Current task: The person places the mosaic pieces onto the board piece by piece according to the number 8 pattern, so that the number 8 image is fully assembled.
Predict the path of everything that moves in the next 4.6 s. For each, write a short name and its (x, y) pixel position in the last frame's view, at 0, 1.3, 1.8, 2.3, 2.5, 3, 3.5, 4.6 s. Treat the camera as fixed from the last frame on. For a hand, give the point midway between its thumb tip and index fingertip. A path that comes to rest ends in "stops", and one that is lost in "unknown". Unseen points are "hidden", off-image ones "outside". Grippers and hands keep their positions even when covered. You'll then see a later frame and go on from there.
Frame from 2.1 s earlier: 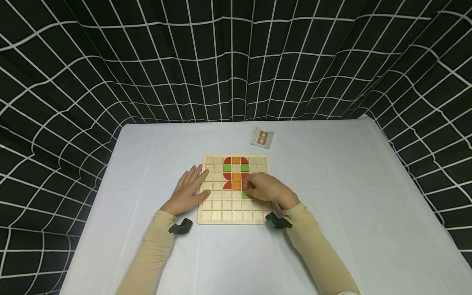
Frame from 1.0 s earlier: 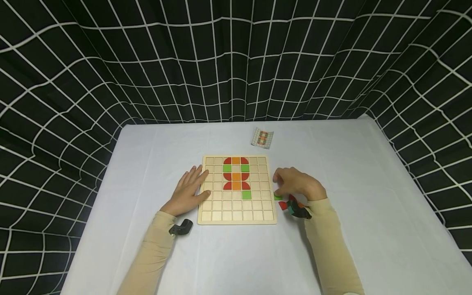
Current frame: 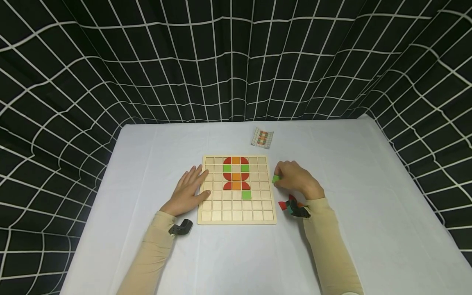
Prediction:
green square tile: (276, 179) (261, 165) (250, 168) (247, 170) (244, 172) (235, 179) (228, 186) (226, 195)
right hand: (280, 181) (267, 165) (259, 167) (254, 169) (251, 171) (242, 177) (234, 186) (234, 193)

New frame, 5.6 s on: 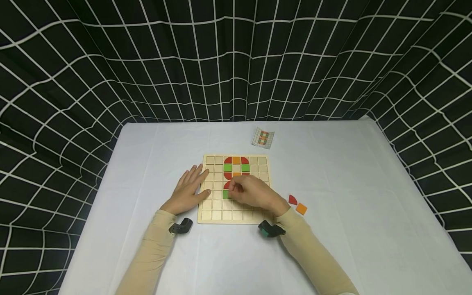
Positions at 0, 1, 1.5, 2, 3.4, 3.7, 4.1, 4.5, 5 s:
red quarter-circle tile: (293, 200) (293, 200) (293, 200) (293, 200) (290, 186) (280, 179) (269, 176) (257, 185) (249, 191)
right hand: (235, 194) (275, 177) (292, 182) (303, 196) (297, 190) (286, 184) (272, 178) (263, 186) (258, 191)

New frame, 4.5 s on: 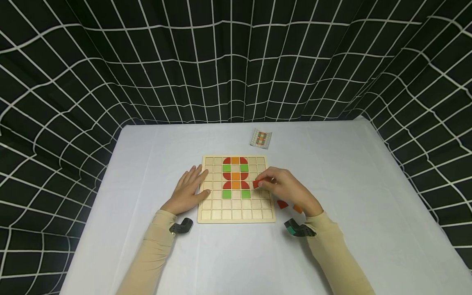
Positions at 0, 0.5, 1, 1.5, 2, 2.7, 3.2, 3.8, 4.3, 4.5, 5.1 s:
red quarter-circle tile: (256, 184) (248, 190) (246, 199) stops
right hand: (262, 185) (257, 190) (254, 197) (254, 201) (252, 202) (255, 189) (271, 179) (286, 187) (287, 204) (286, 208) (287, 201)

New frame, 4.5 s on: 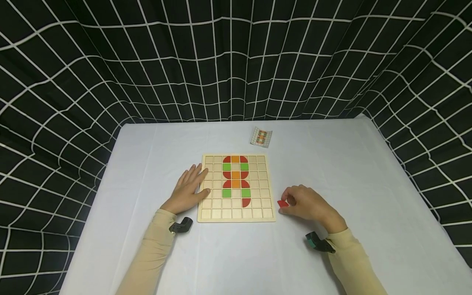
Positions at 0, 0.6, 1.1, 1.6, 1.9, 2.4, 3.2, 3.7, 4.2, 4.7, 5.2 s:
red quarter-circle tile: (282, 203) (282, 197) (279, 191) (263, 186) (248, 190) (232, 199) (228, 200) stops
right hand: (287, 207) (288, 200) (283, 194) (267, 189) (251, 193) (238, 200) (232, 199) (231, 201) (231, 202) (234, 203) (254, 195)

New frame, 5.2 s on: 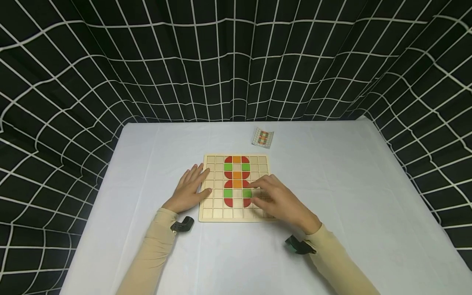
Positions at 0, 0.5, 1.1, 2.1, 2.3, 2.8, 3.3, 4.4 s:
orange square tile: (300, 207) (300, 207) (300, 207) (300, 206) (302, 199) (289, 172) (261, 163) (238, 192)
right hand: (255, 195) (285, 188) (305, 195) (303, 207) (304, 199) (291, 172) (266, 166) (243, 191)

